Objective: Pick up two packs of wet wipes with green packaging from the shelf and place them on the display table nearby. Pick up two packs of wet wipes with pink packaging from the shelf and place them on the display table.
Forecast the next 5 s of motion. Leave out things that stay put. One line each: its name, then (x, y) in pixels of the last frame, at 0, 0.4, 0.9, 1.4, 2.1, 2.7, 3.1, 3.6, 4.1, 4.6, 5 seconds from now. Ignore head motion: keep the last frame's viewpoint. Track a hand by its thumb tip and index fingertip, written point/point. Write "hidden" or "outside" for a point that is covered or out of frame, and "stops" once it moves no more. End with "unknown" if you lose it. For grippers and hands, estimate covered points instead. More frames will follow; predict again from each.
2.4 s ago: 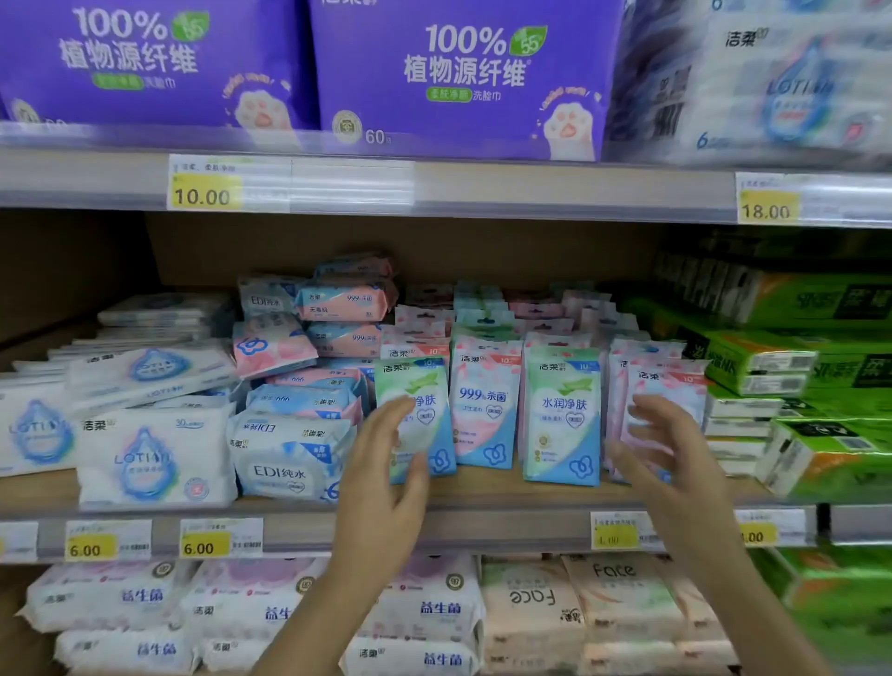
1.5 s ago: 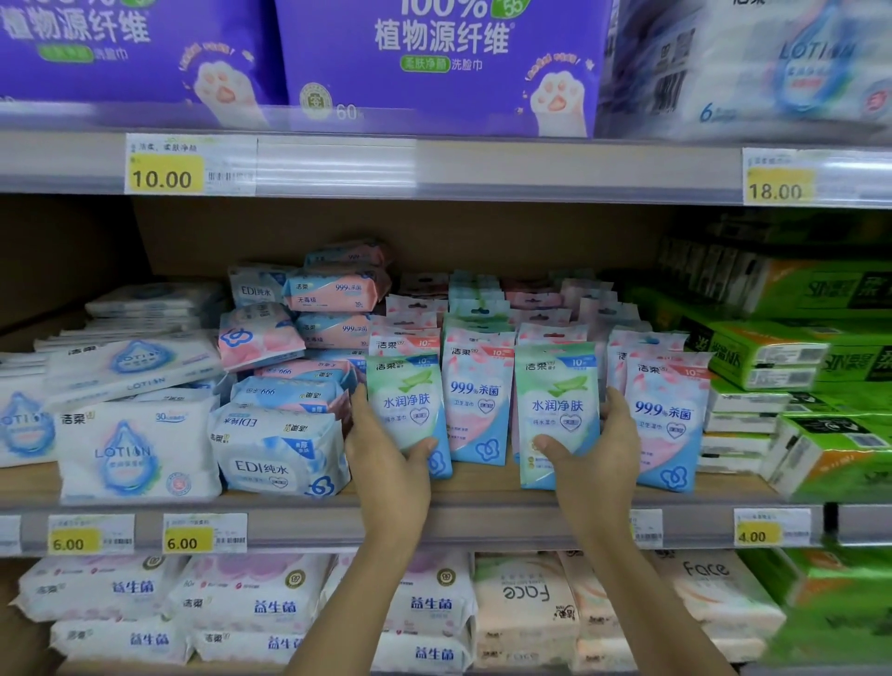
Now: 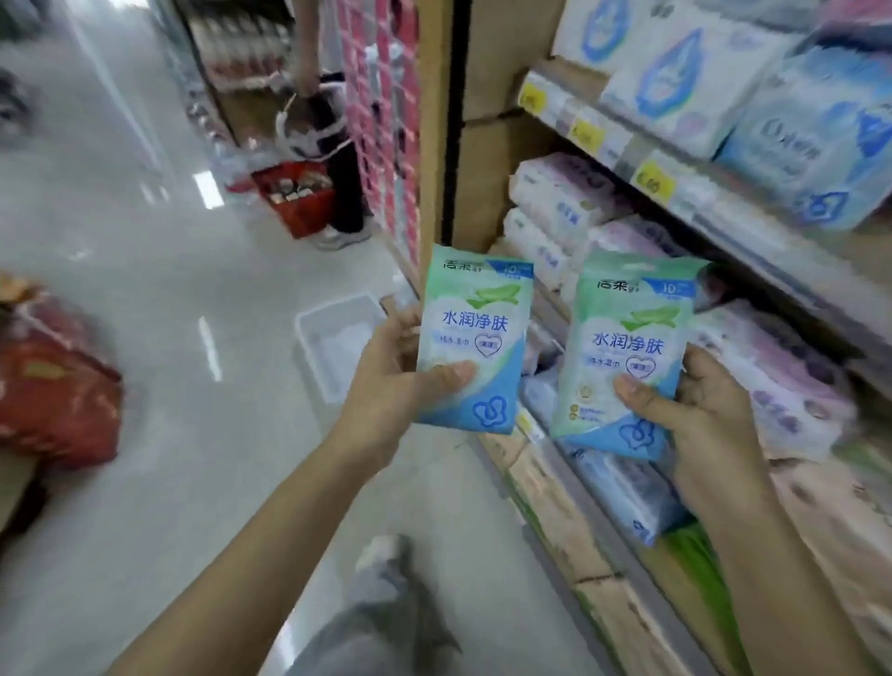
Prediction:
green wet wipes pack: (472, 342) (56, 518) outside outside outside outside outside hidden hidden hidden hidden
green wet wipes pack: (626, 355) (192, 391) outside outside outside outside outside outside outside outside outside
left hand: (471, 377)/(452, 325) (70, 552)/(22, 522) outside outside outside outside outside outside outside outside outside
right hand: (615, 385)/(629, 350) (190, 425)/(193, 385) outside outside outside outside outside outside outside outside outside

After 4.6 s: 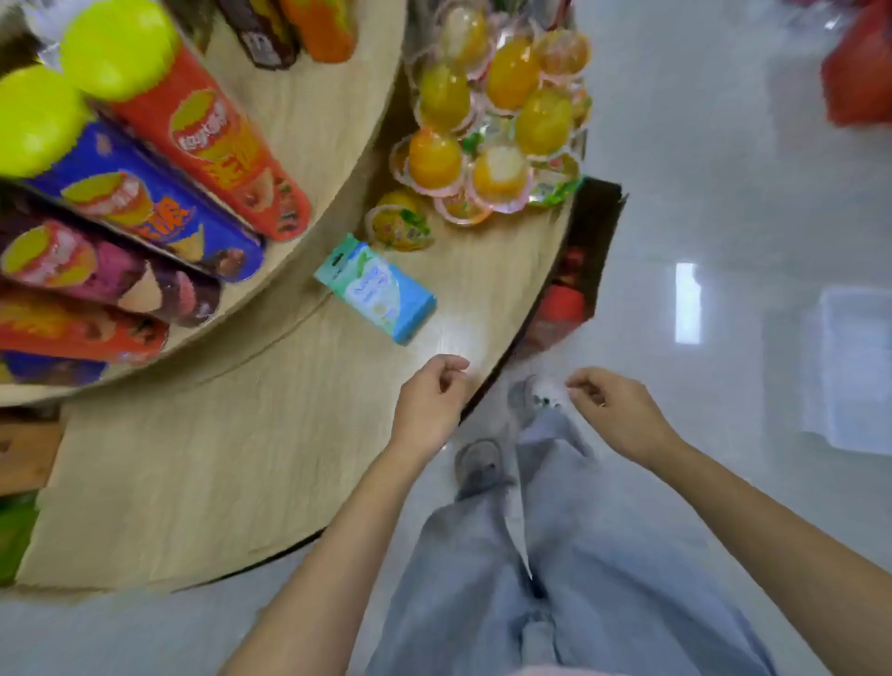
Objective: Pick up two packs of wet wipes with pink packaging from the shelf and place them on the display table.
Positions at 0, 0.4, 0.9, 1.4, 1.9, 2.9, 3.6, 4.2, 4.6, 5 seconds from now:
left hand: (461, 377)/(471, 367) (877, 511)/(875, 500) outside outside unknown
right hand: (576, 391)/(566, 385) outside/(809, 671) outside outside unknown

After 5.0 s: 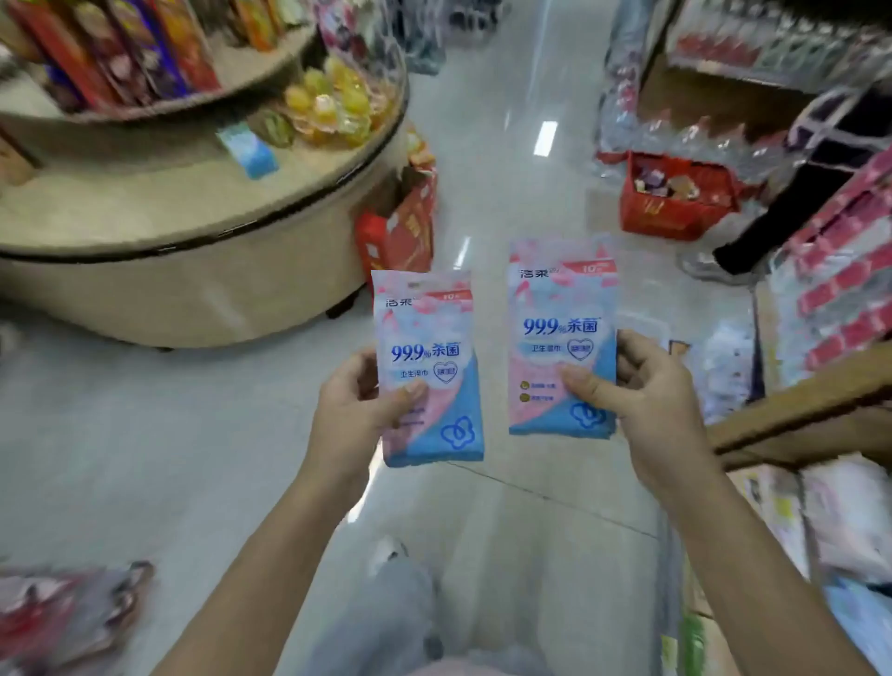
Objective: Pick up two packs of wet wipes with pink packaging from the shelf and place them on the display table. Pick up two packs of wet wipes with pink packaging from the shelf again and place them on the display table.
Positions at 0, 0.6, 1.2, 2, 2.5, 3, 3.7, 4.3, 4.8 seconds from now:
pink wet wipes pack: (428, 368) (194, 224) (170, 178) (185, 163) hidden hidden hidden hidden hidden
pink wet wipes pack: (563, 337) (290, 230) (189, 107) (190, 139) (201, 153) (200, 151) (193, 138) hidden hidden
left hand: (420, 391)/(414, 360) (182, 230)/(172, 218) (160, 175)/(152, 173) (195, 154)/(186, 158) (202, 166)/(204, 168) (201, 165)/(203, 164) (220, 186)/(227, 192) (333, 320)/(342, 330) (390, 500)/(395, 513)
right hand: (565, 379)/(574, 346) (298, 250)/(303, 232) (201, 123)/(205, 115) (196, 149)/(203, 150) (212, 160)/(218, 161) (218, 159)/(223, 158) (266, 209)/(272, 218) (224, 432)/(234, 435) (407, 668)/(422, 670)

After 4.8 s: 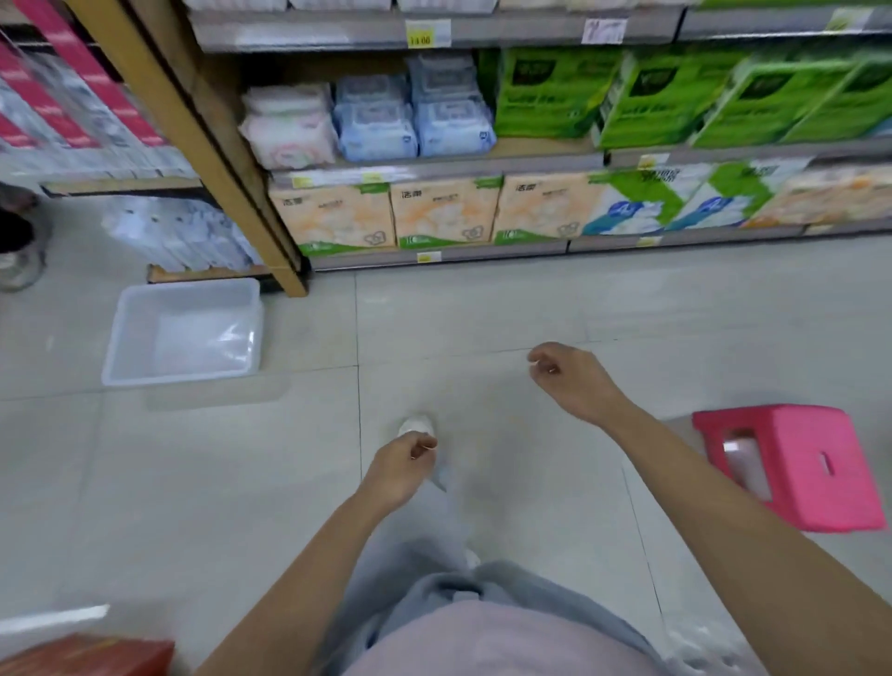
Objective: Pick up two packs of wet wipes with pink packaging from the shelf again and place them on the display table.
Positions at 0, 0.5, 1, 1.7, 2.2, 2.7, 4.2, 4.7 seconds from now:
pink wet wipes pack: hidden hidden outside outside outside outside (448, 675) outside
pink wet wipes pack: hidden hidden outside outside outside outside (294, 531) outside
left hand: (430, 452)/(437, 444) (455, 173)/(458, 176) outside outside outside outside (484, 647)/outside outside
right hand: (534, 367)/(528, 360) (576, 305)/(573, 309) outside outside outside outside (331, 505)/(283, 515) outside

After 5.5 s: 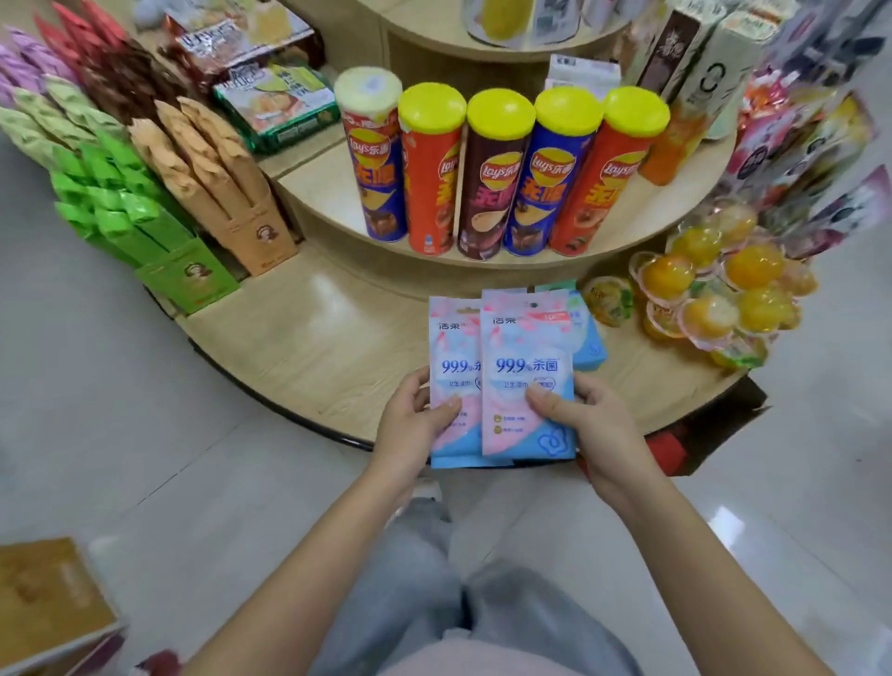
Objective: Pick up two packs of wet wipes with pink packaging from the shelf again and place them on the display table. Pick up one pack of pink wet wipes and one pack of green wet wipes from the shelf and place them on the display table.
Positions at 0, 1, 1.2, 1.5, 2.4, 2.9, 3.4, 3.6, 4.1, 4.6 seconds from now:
pink wet wipes pack: (527, 375) (453, 331) (454, 337) (453, 338) (472, 326) (470, 341) stops
left hand: (461, 399)/(452, 369) (446, 333)/(436, 324) (447, 335)/(443, 330) (447, 340)/(444, 337) (472, 344)/(473, 334) (559, 539)/(566, 542) outside outside unknown
right hand: (528, 389)/(525, 370) (464, 340)/(468, 336) (461, 347)/(467, 345) (459, 343)/(473, 333) (522, 378)/(518, 378) (564, 655)/(562, 640) outside outside unknown

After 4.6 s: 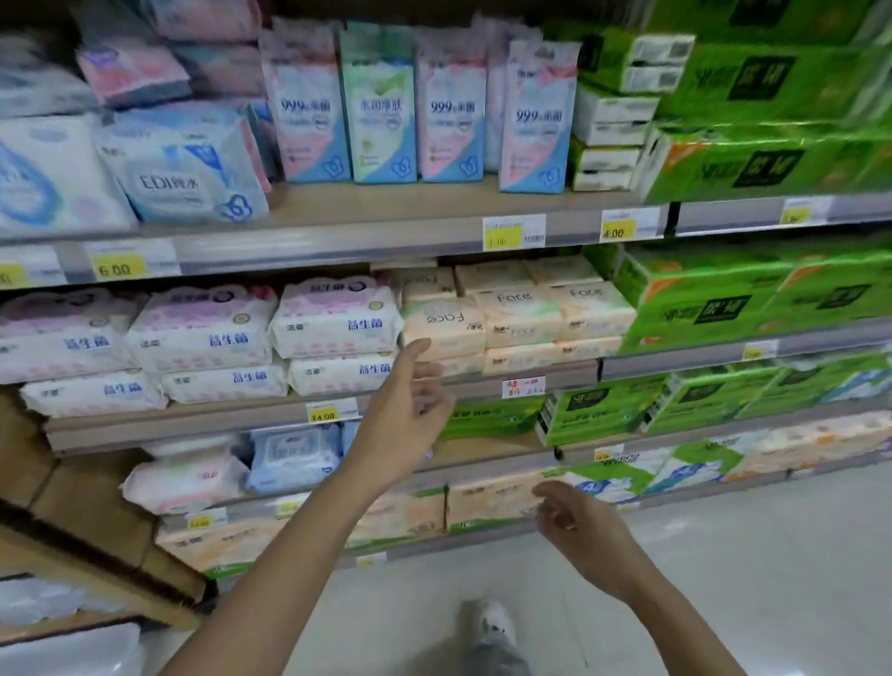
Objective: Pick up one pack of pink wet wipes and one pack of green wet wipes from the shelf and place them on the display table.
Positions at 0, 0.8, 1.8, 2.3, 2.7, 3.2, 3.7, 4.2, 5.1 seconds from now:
pink wet wipes pack: (538, 119) (532, 131) (419, 142) (394, 126) (272, 200) outside hidden hidden hidden
green wet wipes pack: hidden hidden (518, 123) (508, 92) (406, 169) (74, 667) hidden hidden hidden
left hand: (453, 376)/(437, 324) (537, 147)/(497, 113) (417, 157)/(407, 126) (397, 145)/(388, 116) (282, 229)/(278, 202) outside unknown
right hand: (539, 498)/(532, 474) (538, 148)/(558, 118) (500, 153)/(546, 129) (492, 127)/(517, 106) (407, 201)/(414, 165) outside unknown

